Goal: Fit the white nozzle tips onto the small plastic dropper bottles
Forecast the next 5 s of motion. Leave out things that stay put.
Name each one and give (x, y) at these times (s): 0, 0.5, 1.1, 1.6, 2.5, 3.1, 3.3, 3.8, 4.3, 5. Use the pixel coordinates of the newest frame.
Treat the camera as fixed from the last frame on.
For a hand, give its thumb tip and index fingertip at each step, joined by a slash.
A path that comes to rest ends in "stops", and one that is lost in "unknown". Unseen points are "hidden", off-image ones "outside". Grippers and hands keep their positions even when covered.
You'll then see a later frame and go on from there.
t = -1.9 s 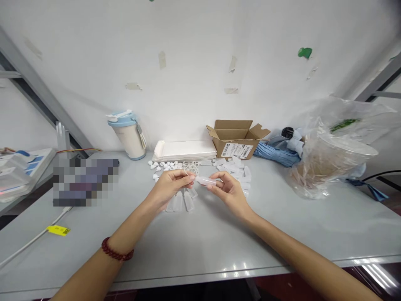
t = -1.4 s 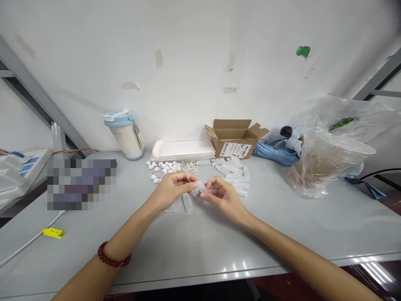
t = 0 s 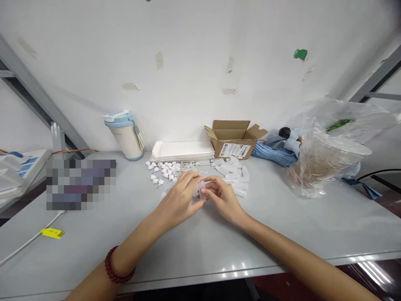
small translucent dropper bottle: (202, 191) (191, 192) (189, 199) (191, 204) stops
thin white nozzle tip: hidden hidden hidden hidden hidden hidden hidden (178, 170) (188, 174) (192, 176)
left hand: (202, 194)/(206, 180) (193, 200)/(196, 186) (192, 209)/(195, 193) (191, 215)/(196, 196) (173, 175)/(182, 175) (175, 176)/(184, 175) (178, 178)/(185, 177) (176, 170)/(181, 167) (186, 172)/(187, 168) (194, 176)/(194, 177)
right hand: (202, 188)/(203, 181) (199, 199)/(196, 192) (207, 190)/(207, 185) (208, 190)/(208, 185) (211, 187)/(204, 186) (213, 185)/(205, 185) (211, 185)/(204, 185) (210, 184)/(205, 186) (208, 185)/(204, 188) (206, 185)/(206, 186)

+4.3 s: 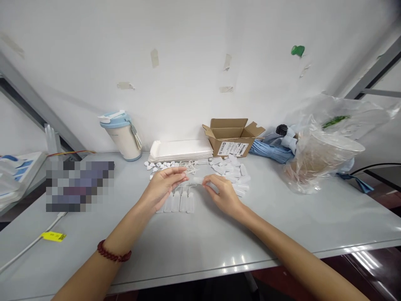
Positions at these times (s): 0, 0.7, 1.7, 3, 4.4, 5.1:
small translucent dropper bottle: (197, 181) (200, 181) (200, 184) (205, 187) (197, 201) (197, 201)
thin white nozzle tip: (187, 174) (191, 176) (188, 176) hidden hidden (196, 187)
left hand: (185, 173)/(186, 169) (193, 177)/(193, 177) (195, 181)/(194, 176) (204, 193)/(209, 180) (200, 213)/(201, 189) (170, 172)/(177, 171)
right hand: (207, 185)/(203, 187) (205, 184)/(205, 186) (202, 190)/(205, 184) (203, 187)/(205, 181) (204, 196)/(197, 198) (218, 180)/(215, 176)

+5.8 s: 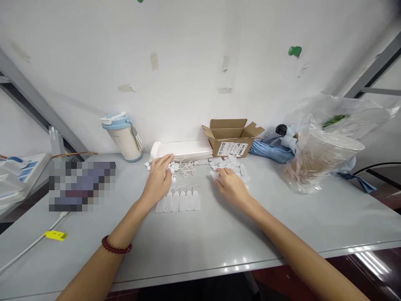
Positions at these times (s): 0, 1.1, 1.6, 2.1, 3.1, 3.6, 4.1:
small translucent dropper bottle: (214, 175) (202, 180) (201, 182) (207, 186) (203, 198) stops
thin white nozzle tip: (171, 163) (194, 178) (197, 181) hidden hidden (203, 186) (203, 186)
left hand: (170, 168)/(176, 157) (198, 179)/(195, 181) (199, 183)/(202, 185) (207, 200)/(210, 183) (203, 207)/(208, 188) (199, 193)/(200, 178) (180, 178)/(186, 178)
right hand: (217, 180)/(216, 174) (206, 187)/(201, 179) (205, 190)/(198, 178) (204, 187)/(206, 185) (209, 193)/(204, 200) (212, 186)/(206, 187) (223, 177)/(217, 171)

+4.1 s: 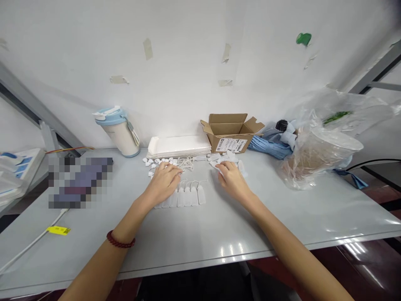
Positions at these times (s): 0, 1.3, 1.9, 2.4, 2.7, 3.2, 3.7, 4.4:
small translucent dropper bottle: (217, 167) (215, 166) (199, 174) (201, 173) (202, 174) (204, 176) (206, 175) (203, 181)
thin white nozzle tip: hidden hidden (190, 168) (196, 168) (198, 168) (201, 168) (204, 166) hidden
left hand: (178, 174)/(184, 174) (173, 168)/(176, 160) (190, 179)/(197, 168) (193, 183)/(203, 169) (194, 185)/(203, 170) (194, 188)/(205, 174) (195, 189)/(207, 180) (201, 188)/(207, 176)
right hand: (221, 173)/(215, 167) (217, 173)/(214, 168) (205, 178)/(207, 179) (203, 180)/(207, 180) (202, 182)/(205, 172) (203, 182)/(203, 169) (203, 181)/(207, 169) (202, 183)/(206, 178)

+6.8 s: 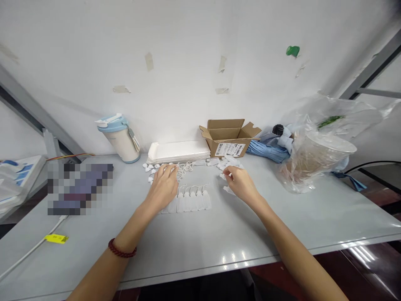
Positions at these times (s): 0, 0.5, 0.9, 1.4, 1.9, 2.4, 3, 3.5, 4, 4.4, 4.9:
small translucent dropper bottle: (228, 190) (228, 190) (228, 190) hidden hidden hidden hidden hidden (227, 189) (226, 192) (209, 190)
thin white nozzle tip: hidden hidden (174, 173) (179, 172) (200, 186) (201, 180) (204, 184) (202, 185) (198, 185) (198, 184) (202, 188)
left hand: (176, 179)/(182, 168) (176, 176)/(180, 165) (176, 174)/(177, 170) (181, 171)/(182, 172) (201, 187)/(204, 191) (182, 169)/(182, 163) (202, 188)/(205, 185) (201, 188)/(203, 189) (197, 187)/(197, 189) (197, 187)/(198, 191) (201, 191)/(203, 193)
right hand: (229, 175)/(223, 176) (229, 176)/(224, 176) (228, 178)/(223, 175) (217, 178)/(213, 174) (203, 185)/(202, 188) (207, 181)/(208, 183) (207, 187)/(201, 184) (206, 185)/(201, 187) (227, 189)/(230, 190) (232, 197)/(231, 192) (209, 195)/(208, 189)

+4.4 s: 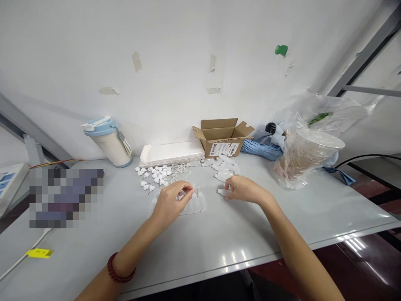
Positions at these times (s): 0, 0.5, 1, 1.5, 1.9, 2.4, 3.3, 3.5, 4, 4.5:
small translucent dropper bottle: (222, 192) (204, 192) (203, 192) (202, 190) (203, 186) (204, 189) (208, 197) (208, 199) stops
thin white nozzle tip: (193, 186) (197, 190) (197, 189) (196, 187) hidden hidden hidden hidden hidden (205, 188)
left hand: (191, 190)/(192, 194) (196, 194)/(198, 196) (195, 192)/(198, 194) (193, 192)/(199, 189) (196, 193)/(202, 187) (205, 200)/(206, 186) (211, 206)/(210, 193) (209, 207)/(207, 193) (210, 210)/(209, 190) (164, 179)/(171, 178)
right hand: (228, 198)/(227, 193) (205, 197)/(204, 191) (201, 198)/(200, 188) (200, 196)/(199, 183) (202, 194)/(202, 181) (202, 196)/(206, 186) (207, 198)/(208, 196) (208, 199)/(208, 198) (214, 191)/(209, 196) (234, 189)/(233, 186)

